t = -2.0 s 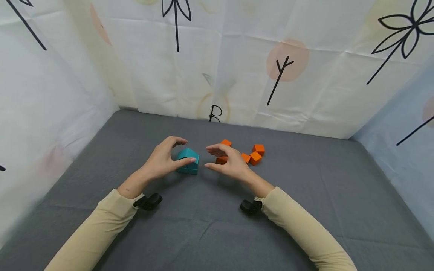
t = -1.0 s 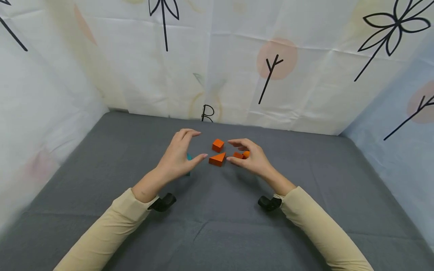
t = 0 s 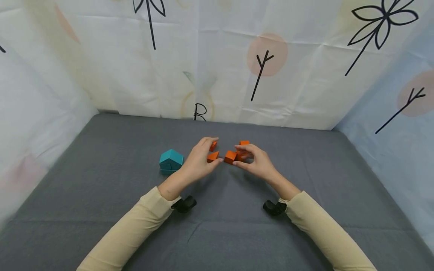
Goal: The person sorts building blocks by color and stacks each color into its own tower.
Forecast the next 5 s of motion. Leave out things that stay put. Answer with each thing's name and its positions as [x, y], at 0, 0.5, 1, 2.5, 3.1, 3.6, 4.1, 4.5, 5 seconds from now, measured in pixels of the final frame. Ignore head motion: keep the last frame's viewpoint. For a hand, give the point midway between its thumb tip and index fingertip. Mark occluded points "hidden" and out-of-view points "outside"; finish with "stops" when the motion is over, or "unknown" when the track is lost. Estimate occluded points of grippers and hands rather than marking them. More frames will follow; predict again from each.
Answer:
orange cube block: [230, 157] [230, 157] [232, 158] [243, 173] [250, 174] stops
left hand: [219, 150] [224, 153] [228, 159] [240, 174] [247, 176] [250, 175] [245, 172] [239, 156] [242, 152]
right hand: [234, 156] [234, 158] [235, 159] [246, 174] [252, 175] stops

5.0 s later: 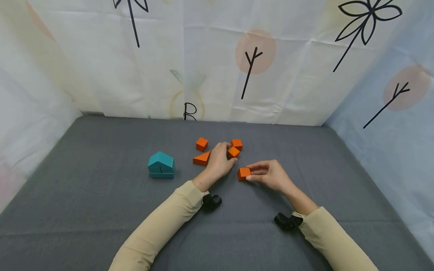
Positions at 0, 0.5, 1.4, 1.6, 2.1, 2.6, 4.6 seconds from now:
orange cube block: [233, 153] [233, 152] [229, 164] [229, 168] [233, 174] stops
left hand: [233, 152] [233, 152] [230, 164] [229, 168] [233, 174] [236, 174] [235, 143]

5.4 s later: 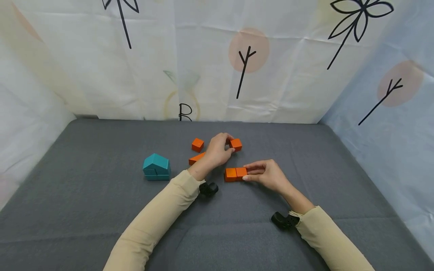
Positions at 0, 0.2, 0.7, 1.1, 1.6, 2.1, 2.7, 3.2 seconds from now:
orange cube block: [236, 145] [237, 150] [242, 162] [243, 167] stops
left hand: [234, 144] [235, 150] [239, 163] [241, 168] [241, 169] [241, 169] [234, 156] unknown

